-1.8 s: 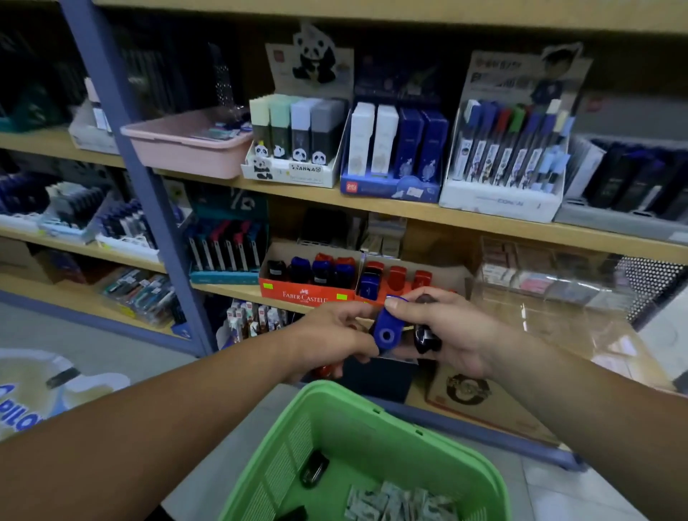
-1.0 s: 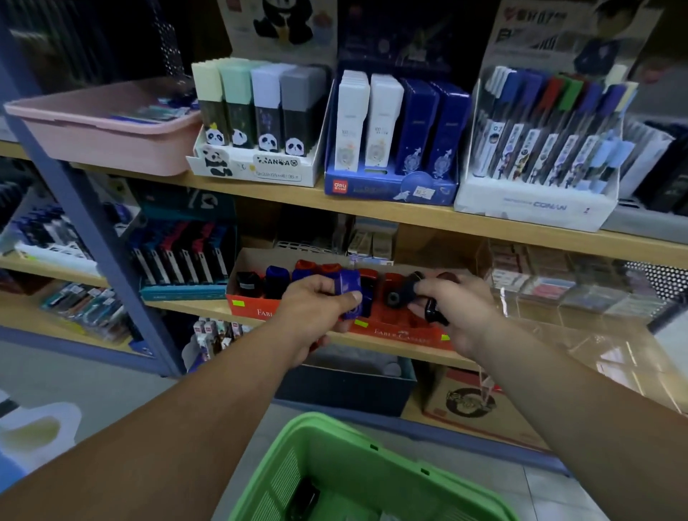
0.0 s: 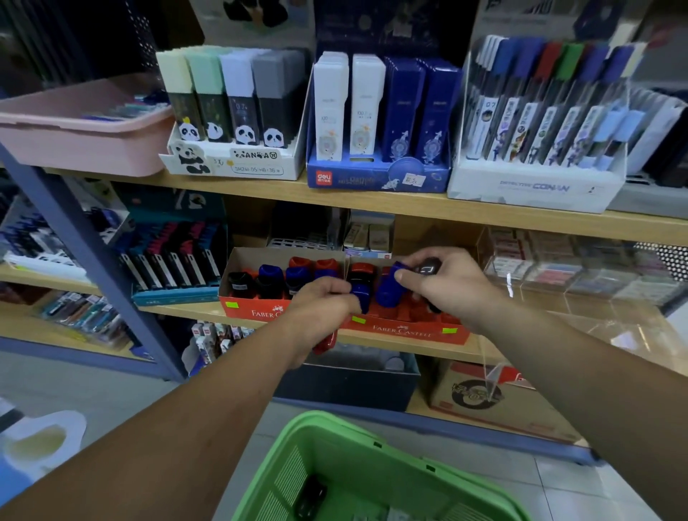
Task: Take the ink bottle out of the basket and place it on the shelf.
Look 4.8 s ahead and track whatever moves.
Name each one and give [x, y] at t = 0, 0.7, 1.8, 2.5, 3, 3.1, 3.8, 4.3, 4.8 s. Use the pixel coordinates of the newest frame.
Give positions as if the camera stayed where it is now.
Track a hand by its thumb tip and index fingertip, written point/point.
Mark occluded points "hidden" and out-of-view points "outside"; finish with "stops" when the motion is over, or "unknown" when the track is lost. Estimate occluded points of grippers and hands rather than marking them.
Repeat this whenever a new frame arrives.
blue ink bottle: [391, 286] [390, 301] stops
black ink bottle: [428, 269] [400, 276] [320, 253] [259, 256] [246, 279] stops
red ink bottle: [325, 342] [322, 323] hidden hidden hidden hidden hidden hidden hidden
left hand: [361, 305]/[358, 287] [339, 339]/[329, 321] [267, 263]/[281, 256] [228, 281]/[222, 270] [236, 307]/[224, 281] [233, 319]/[221, 289] outside outside outside
right hand: [397, 271]/[401, 264] [361, 281]/[385, 273] [315, 254]/[319, 235] [247, 253]/[252, 237] [227, 261]/[236, 267] [222, 275]/[237, 281] outside outside outside

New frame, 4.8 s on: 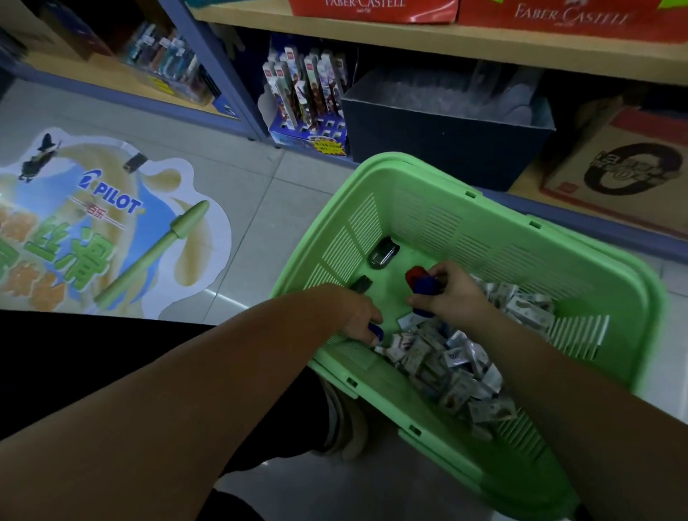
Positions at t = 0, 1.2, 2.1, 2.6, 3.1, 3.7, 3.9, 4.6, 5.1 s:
blue ink bottle: [375, 331] [408, 202] outside outside stops
blue ink bottle: [427, 285] [487, 167] outside outside outside outside outside outside outside
red ink bottle: [415, 276] [539, 215] outside outside outside outside outside outside outside
black ink bottle: hidden [346, 244] hidden hidden outside outside outside outside outside
left hand: [376, 345]/[375, 318] [432, 233]/[441, 199] outside outside outside outside outside outside outside
right hand: [406, 299]/[426, 277] [446, 159]/[462, 171] outside outside outside outside outside outside outside

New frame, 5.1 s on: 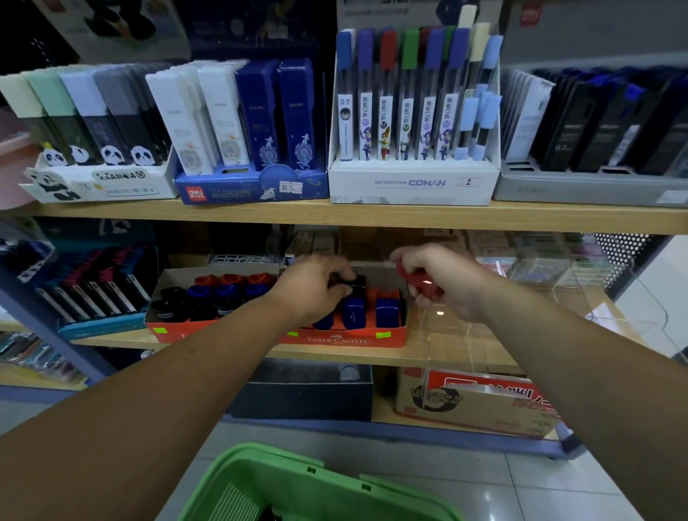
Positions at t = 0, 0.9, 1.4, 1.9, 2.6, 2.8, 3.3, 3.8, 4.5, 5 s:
red ink bottle: [419, 279] [386, 277] [386, 282] stops
black ink bottle: [269, 515] [269, 515] [269, 515] [269, 515] outside outside outside outside [260, 368] [238, 346]
black ink bottle: outside outside outside outside outside outside outside outside outside [222, 356]
green plastic basket: [317, 492] [317, 492] [317, 492] [317, 492] outside outside outside [322, 492] stops
left hand: [347, 284]/[353, 277] [300, 313]/[314, 294] [298, 321]/[311, 297] outside/[248, 499] outside outside outside/[164, 520] outside [187, 458]/[171, 428] [199, 381]/[200, 370]
right hand: [402, 268]/[396, 260] [382, 283]/[379, 262] [364, 284]/[380, 279] outside/[311, 519] outside outside outside outside [196, 484]/[182, 449] [238, 344]/[248, 314]

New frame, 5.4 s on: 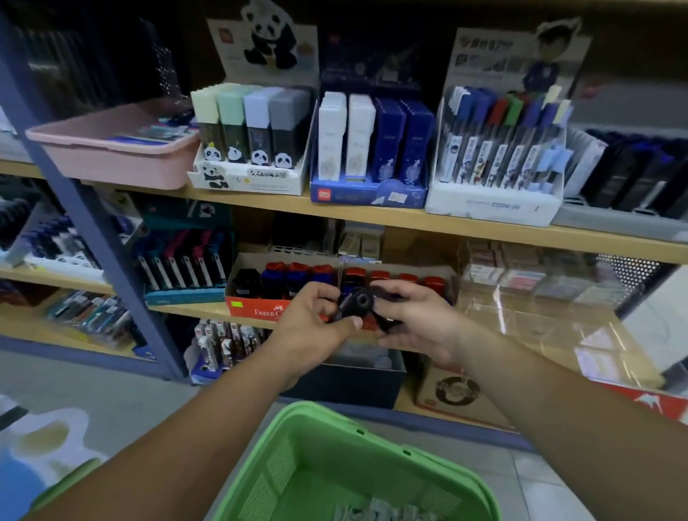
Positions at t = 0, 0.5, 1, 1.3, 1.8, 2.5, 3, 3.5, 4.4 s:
black ink bottle: [354, 305] [429, 274] [437, 288] hidden hidden hidden hidden hidden hidden
black ink bottle: [386, 308] [488, 283] [493, 282] [464, 277] [330, 279] [248, 260] [251, 270] stops
green plastic basket: [355, 475] [355, 475] [355, 475] [355, 475] [355, 475] [355, 475] [355, 475] [355, 475] outside
left hand: [359, 319]/[341, 293] [433, 279]/[430, 258] [427, 288]/[442, 289] [404, 281]/[417, 270] [264, 285]/[260, 270] [234, 288]/[232, 279] [240, 292]/[234, 280] [272, 305]/[272, 287] outside/[417, 509]
right hand: [371, 309]/[367, 287] [478, 281]/[496, 262] [491, 280]/[505, 266] [461, 278]/[476, 262] [338, 277]/[350, 264] [250, 260]/[254, 257] [247, 256]/[254, 264] [294, 309]/[297, 309] [458, 466]/[455, 458]

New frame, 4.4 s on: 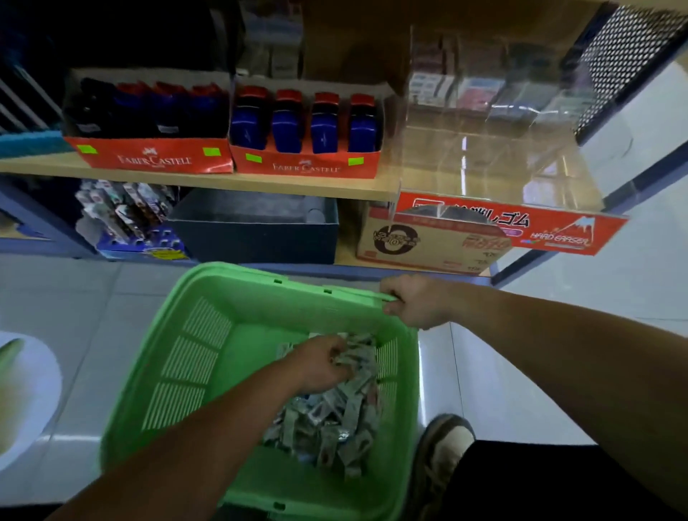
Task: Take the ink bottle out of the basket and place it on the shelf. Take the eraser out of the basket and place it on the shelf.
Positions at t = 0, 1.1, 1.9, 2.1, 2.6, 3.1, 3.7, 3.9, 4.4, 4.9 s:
green plastic basket: [269, 392] [301, 374] stops
pink and white eraser: hidden hidden hidden hidden hidden hidden hidden hidden [411, 161] [447, 155]
white eraser with brown picture: hidden hidden hidden hidden [311, 379] [330, 337] [366, 307] [364, 244] [414, 233] [414, 205]
light blue eraser: hidden hidden hidden hidden hidden hidden [386, 238] [403, 221] [453, 197] [482, 193]
green and white eraser: hidden hidden hidden hidden hidden hidden hidden [437, 251] [482, 233] [501, 225]
white eraser with printed sleeve: hidden hidden hidden hidden hidden [341, 255] [409, 197] [435, 174] [469, 144] [508, 145]
left hand: [354, 369]/[346, 344] [348, 421]/[331, 364] [350, 401]/[342, 371] [345, 392]/[338, 366] [339, 354]/[328, 347] [356, 305]/[346, 296] [408, 273]/[404, 234] [397, 195]/[389, 161] [424, 194]/[424, 45] [436, 153]/[434, 155]
right hand: [382, 307]/[382, 300] [374, 410]/[338, 364] [346, 387]/[337, 369] [343, 379]/[337, 363] [320, 351]/[327, 335] [303, 243]/[309, 268] [368, 181]/[375, 196] [396, 173]/[402, 179] [421, 154]/[410, 159] [460, 153]/[456, 155]

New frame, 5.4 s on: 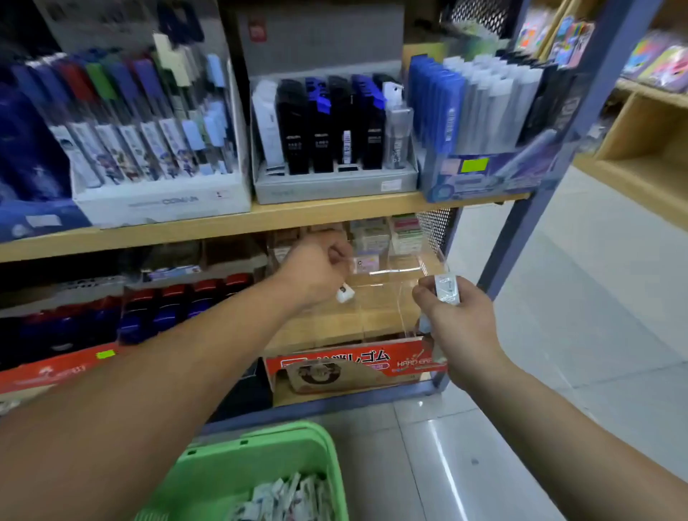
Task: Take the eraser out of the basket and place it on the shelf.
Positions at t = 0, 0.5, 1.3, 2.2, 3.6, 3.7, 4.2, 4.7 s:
pink and white eraser: [363, 263] [380, 287] hidden hidden hidden hidden hidden hidden
white eraser with brown picture: [344, 293] [360, 296] [344, 281] [277, 326] [301, 338] [300, 337] hidden hidden
light blue eraser: [425, 323] [421, 328] [382, 326] [333, 338] [351, 322] [349, 322] [325, 312] [342, 328]
green and white eraser: hidden hidden [397, 355] [351, 361] [365, 352] [362, 354] [342, 352] [387, 339]
white eraser with printed sleeve: [446, 289] [443, 293] [398, 291] [346, 306] [369, 308] [367, 310] [345, 311] [395, 304]
left hand: [345, 265]/[353, 258] [381, 273]/[378, 278] [344, 289]/[334, 276] [277, 313]/[296, 290] [295, 321]/[315, 309] [295, 315]/[313, 306] [329, 338]/[329, 302] [340, 332]/[345, 318]
right hand: [422, 284]/[419, 286] [417, 288]/[415, 287] [359, 294]/[365, 292] [316, 332]/[316, 312] [346, 316]/[337, 295] [349, 316]/[333, 297] [330, 312]/[317, 303] [379, 301]/[359, 286]

